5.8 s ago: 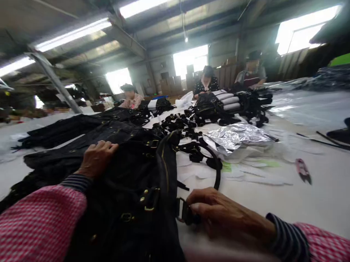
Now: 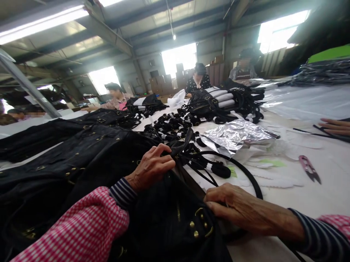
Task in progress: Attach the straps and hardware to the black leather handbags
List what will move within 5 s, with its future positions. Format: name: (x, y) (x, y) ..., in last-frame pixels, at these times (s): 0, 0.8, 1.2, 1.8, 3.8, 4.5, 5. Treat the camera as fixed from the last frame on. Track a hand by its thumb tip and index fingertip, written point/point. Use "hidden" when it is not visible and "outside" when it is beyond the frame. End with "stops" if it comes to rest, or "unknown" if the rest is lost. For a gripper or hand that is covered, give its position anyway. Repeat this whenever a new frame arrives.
black leather handbag with gold hardware: (145, 207) (149, 207) (151, 206) (151, 210) hidden hidden hidden
left hand: (169, 161)/(170, 168) (174, 163)/(179, 167) (163, 155)/(168, 160) (185, 182)/(189, 179) unknown
right hand: (207, 206)/(221, 220) (191, 152)/(191, 150) (201, 180)/(196, 179) (193, 187)/(190, 184) unknown

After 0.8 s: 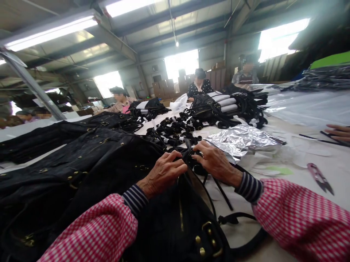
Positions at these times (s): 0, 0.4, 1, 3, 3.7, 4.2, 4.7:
black leather handbag with gold hardware: (150, 215) (152, 214) (153, 218) hidden hidden hidden (150, 222)
left hand: (177, 168)/(181, 172) (166, 160)/(171, 165) (188, 188)/(192, 185) unknown
right hand: (194, 157)/(194, 155) (205, 186)/(199, 185) (196, 194)/(193, 191) unknown

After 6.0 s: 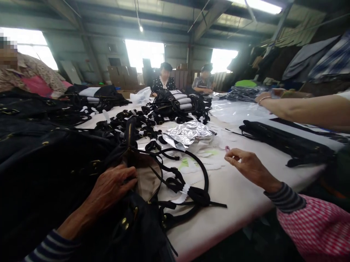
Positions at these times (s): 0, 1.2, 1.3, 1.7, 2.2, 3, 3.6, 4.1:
black leather handbag with gold hardware: (93, 207) (92, 216) (92, 219) (95, 212) (93, 222) (87, 220) (85, 222) (85, 232)
small light green sticker: hidden hidden hidden (216, 153) (162, 162) (137, 173) hidden hidden
left hand: (135, 177)/(133, 182) (135, 178)/(133, 181) (135, 178)/(133, 181) (134, 179)/(133, 183) (137, 179)/(136, 184) (129, 186)/(133, 189) (133, 182)/(131, 185) (133, 176)/(130, 179)
right hand: (224, 159)/(225, 161) (214, 153)/(213, 156) (214, 153)/(214, 156) (219, 153)/(225, 158) (163, 164)/(168, 165) (136, 171)/(138, 172) (134, 171)/(134, 172) (149, 162)/(148, 167)

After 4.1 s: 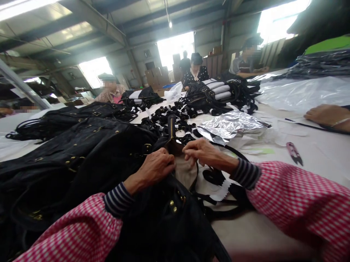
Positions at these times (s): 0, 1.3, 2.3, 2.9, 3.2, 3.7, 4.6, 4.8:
black leather handbag with gold hardware: (142, 200) (149, 185) (151, 176) (151, 179) (150, 185) (149, 191) stops
black shoulder strap bundled with white paper: (225, 186) (225, 182) (227, 184) (227, 184) (227, 184) (227, 184) (266, 222) (265, 222)
left hand: (173, 164)/(171, 167) (174, 157)/(172, 164) stops
right hand: (187, 153)/(186, 158) (225, 183)/(222, 173) (269, 142)/(271, 146) (287, 154)/(298, 165) (270, 146)/(275, 151) (239, 166)/(243, 170) (251, 180)/(260, 184) (235, 159)/(241, 164)

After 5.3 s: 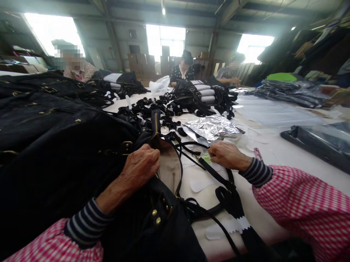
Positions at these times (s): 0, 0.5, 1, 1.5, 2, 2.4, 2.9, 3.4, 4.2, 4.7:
right hand: (215, 157)/(215, 160) (209, 159)/(210, 162) (201, 159)/(198, 159) (212, 157)/(214, 163) (209, 157)/(209, 162) (204, 159)/(204, 163) (195, 159)/(192, 161) (198, 159)/(195, 157) (202, 161)/(197, 156) (201, 161)/(199, 152)

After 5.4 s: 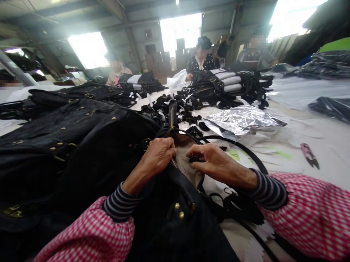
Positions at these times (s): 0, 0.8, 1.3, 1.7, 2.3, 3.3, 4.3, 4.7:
black leather handbag with gold hardware: (145, 193) (147, 195) (148, 194) (149, 194) (150, 192) (152, 193) (155, 194) (155, 194)
black shoulder strap bundled with white paper: (257, 222) (257, 223) (255, 218) (253, 216) (252, 215) (256, 218) stops
left hand: (172, 149)/(171, 155) (175, 150)/(173, 156) (177, 153)/(177, 155) (173, 156)/(178, 155) (178, 158)/(179, 153) (177, 159)/(190, 159) (177, 159)/(191, 160) (181, 161)/(191, 160)
right hand: (195, 165)/(187, 162) (196, 166)/(188, 165) (191, 163)/(186, 161) (190, 163)/(184, 157) (190, 163)/(185, 160) (214, 168)/(216, 174) (211, 173)/(214, 168) (212, 178)/(209, 169)

